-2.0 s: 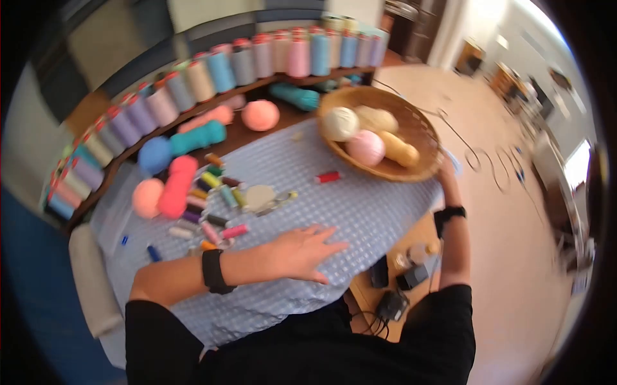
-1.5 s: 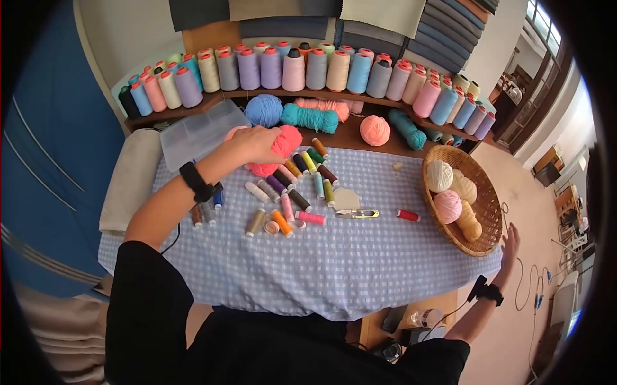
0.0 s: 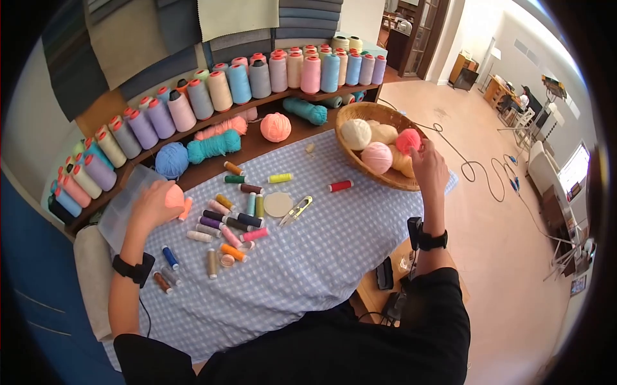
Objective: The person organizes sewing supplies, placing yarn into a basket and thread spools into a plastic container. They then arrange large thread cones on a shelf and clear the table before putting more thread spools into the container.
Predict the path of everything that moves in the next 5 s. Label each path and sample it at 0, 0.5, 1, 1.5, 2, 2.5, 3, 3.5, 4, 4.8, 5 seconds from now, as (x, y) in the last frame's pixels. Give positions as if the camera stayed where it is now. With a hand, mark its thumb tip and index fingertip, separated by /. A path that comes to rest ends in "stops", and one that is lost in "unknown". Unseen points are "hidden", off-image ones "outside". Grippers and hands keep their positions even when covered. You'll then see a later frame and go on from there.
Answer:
peach yarn ball: (172, 198) (202, 197) (392, 148) (406, 167) stops
teal yarn skein: (214, 146) (214, 146) (214, 146) (218, 147) (332, 138) (380, 116) (390, 114) stops
peach yarn ball: (276, 127) (276, 127) (276, 127) (276, 127) (276, 127) (277, 127) (303, 117) (357, 116) stops
teal yarn skein: (305, 110) (305, 110) (305, 110) (305, 110) (305, 110) (305, 110) (305, 110) (309, 110) (303, 107) (396, 130) (436, 143)
left hand: (180, 209)/(170, 180) (208, 215)/(201, 173) (239, 166)/(234, 132) (217, 157)/(215, 134) (324, 150)/(323, 120) (279, 134)/(274, 112) (312, 117)/(293, 102) (311, 119)/(309, 111) (320, 118)/(324, 113) (357, 155)/(365, 146) (282, 126)/(284, 114)
right hand: (413, 148)/(424, 140) (330, 198)/(332, 166) (378, 155)/(397, 129) (417, 174)/(422, 167) (345, 153)/(344, 120) (401, 117)/(393, 109) (394, 115)/(388, 112) (372, 144)/(369, 138) (367, 190)/(364, 177) (403, 127)/(411, 109) (432, 145)/(441, 129)

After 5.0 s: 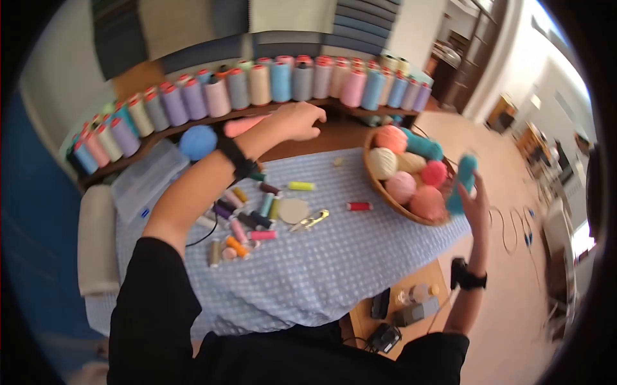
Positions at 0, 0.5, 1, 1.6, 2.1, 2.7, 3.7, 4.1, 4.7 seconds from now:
teal yarn skein: (463, 184) (449, 192) stops
peach yarn skein: (246, 125) (252, 130) (302, 142) (403, 187) (355, 214) (362, 194) (417, 187) stops
pale pink yarn skein: (278, 115) (278, 115) (278, 115) (278, 115) (269, 118) (273, 135) (404, 158) stops
left hand: (314, 134)/(319, 122) (253, 140)/(251, 120) (289, 154)/(290, 134) (279, 149)/(271, 129) (260, 129)/(256, 116) (261, 138)/(262, 122) (344, 154)/(344, 142) (341, 168)/(338, 159) (431, 177)/(433, 167)
right hand: (459, 185)/(470, 171) (450, 196)/(455, 189) (425, 187)/(429, 169) (413, 195)/(420, 181) (385, 221)/(391, 197) (354, 237)/(353, 215) (399, 194)/(414, 174) (394, 184)/(400, 179) (428, 189)/(439, 179)

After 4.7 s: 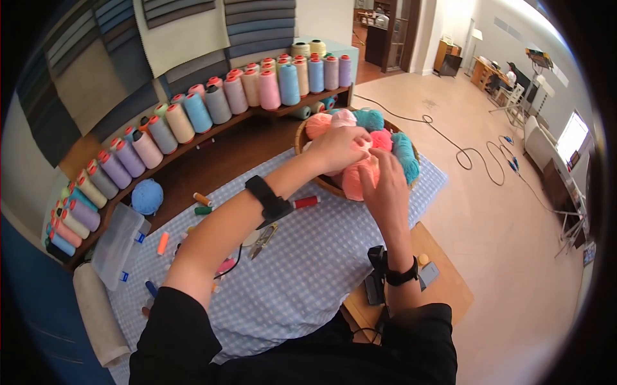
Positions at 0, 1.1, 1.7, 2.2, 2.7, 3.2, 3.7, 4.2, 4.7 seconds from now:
blue yarn ball: (148, 196) (163, 204) (250, 220) (374, 114) (361, 113) stops
clear plastic compartment box: (120, 244) (120, 244) (120, 244) (120, 244) (120, 244) (120, 244) (117, 248) (139, 229) (142, 229)
left hand: (367, 152)/(367, 140) (160, 196)/(142, 179) (249, 232)/(245, 166) (195, 234)/(194, 192) (137, 257)/(129, 237) (130, 279)/(109, 257) (111, 275)/(101, 272) (126, 267)/(118, 255) (115, 377)/(116, 382)
right hand: (364, 167)/(373, 151) (285, 213)/(284, 198) (243, 249)/(247, 181) (370, 101)/(384, 86) (264, 179)/(258, 163) (185, 250)/(181, 240) (132, 219)/(140, 217) (169, 196)/(171, 194) (163, 213)/(162, 194)

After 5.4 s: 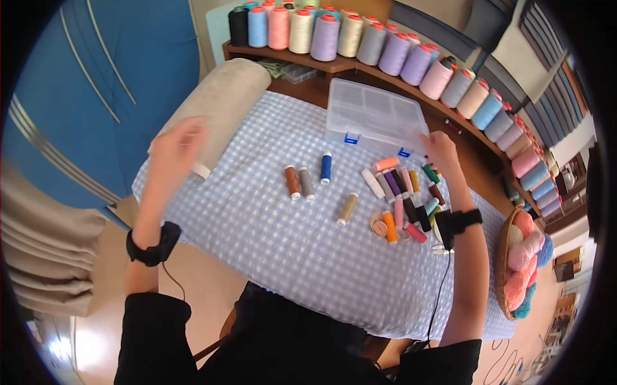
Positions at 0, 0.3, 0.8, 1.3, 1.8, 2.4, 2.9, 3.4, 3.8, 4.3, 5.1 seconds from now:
clear plastic compartment box: (377, 117) (380, 118) (389, 121) (374, 123) (363, 119) (363, 118) (366, 121) (364, 120) stops
pale pink and mustard thread spools: (411, 180) (411, 180) (411, 180) (416, 174) (422, 166) (403, 114) stops
green and ochre-brown thread spools: (432, 171) (432, 171) (432, 171) (432, 171) (432, 171) (432, 171) (433, 165) (394, 107) (390, 111) stops
dark red thread spool: hidden hidden hidden (451, 123) (451, 123) (451, 123) (451, 123) (451, 123) (449, 122) (447, 121) (381, 100)
left hand: (203, 135)/(201, 120) (347, 121)/(334, 105) (355, 74)/(348, 66) (337, 35)/(335, 42) (334, 31)/(334, 38) (336, 33)/(334, 42) stops
right hand: (420, 136)/(430, 138) (424, 139)/(427, 149) (467, 128)/(459, 124) (405, 178)/(411, 177) (414, 165)/(415, 158) (411, 115)/(417, 115) (429, 171)/(429, 156) (390, 107)/(394, 95) (413, 111)/(417, 114) (451, 136)/(450, 118) (388, 116)/(392, 107)

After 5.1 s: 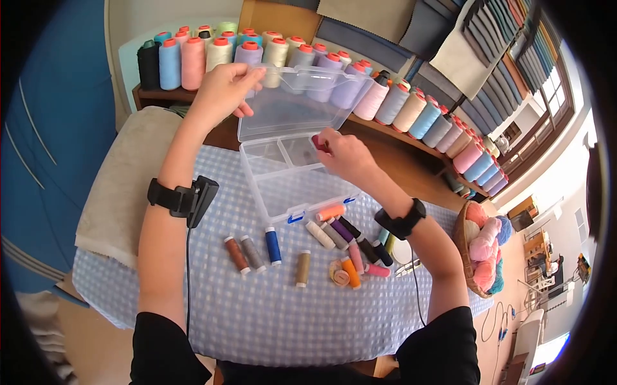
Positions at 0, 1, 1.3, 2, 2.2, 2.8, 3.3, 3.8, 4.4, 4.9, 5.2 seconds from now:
white, grey, purple and black thread spools: (337, 232) (330, 234) (327, 236) (314, 160) (297, 144) (300, 149) (300, 151) (297, 149) (289, 142) (280, 149) (286, 152)
right hand: (324, 153)/(327, 142) (330, 249)/(336, 220) (332, 249)/(322, 222) (317, 174)/(315, 153) (298, 154)/(303, 137) (303, 159)/(306, 146) (299, 164)/(301, 147) (308, 157)/(306, 144) (294, 158)/(288, 150) (281, 164)/(276, 150) (286, 171)/(291, 163)

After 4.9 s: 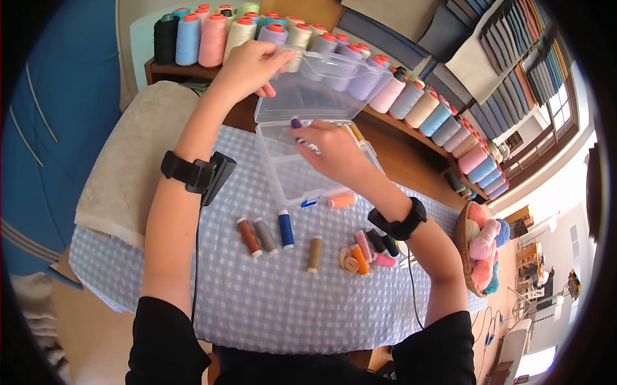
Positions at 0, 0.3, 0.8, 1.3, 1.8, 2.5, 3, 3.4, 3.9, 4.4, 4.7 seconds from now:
clear plastic compartment box: (309, 161) (309, 160) (319, 158) (316, 162) (312, 157) (314, 157) (314, 152) (312, 154) (313, 156) (319, 157) (324, 158)
salmon-orange thread spool: (341, 200) (341, 200) (338, 212) (286, 135) stops
brown and grey thread spools: (257, 237) (257, 237) (257, 237) (257, 237) (257, 237) (258, 238) (263, 173) (276, 130) (272, 139) stops
dark blue thread spool: (285, 229) (285, 229) (285, 229) (285, 229) (285, 229) (285, 229) (285, 229) (285, 229) (285, 229) (276, 213) (287, 216)
left hand: (295, 53)/(283, 62) (294, 53)/(283, 64) (296, 52)/(284, 64) (295, 55)/(284, 61) (289, 54)/(277, 73) (297, 54)/(286, 64) (296, 54)/(285, 65) (294, 53)/(282, 69) (296, 54)/(284, 68) (293, 55)/(283, 64) (297, 53)/(285, 62)
right hand: (300, 147)/(296, 133) (306, 154)/(310, 147) (346, 213)/(344, 209) (280, 126)/(285, 115) (255, 249)/(265, 228) (268, 248)/(264, 234) (271, 186)/(267, 167) (274, 132)/(278, 122) (270, 146)/(278, 142) (281, 237)/(281, 230) (305, 237)/(298, 230)

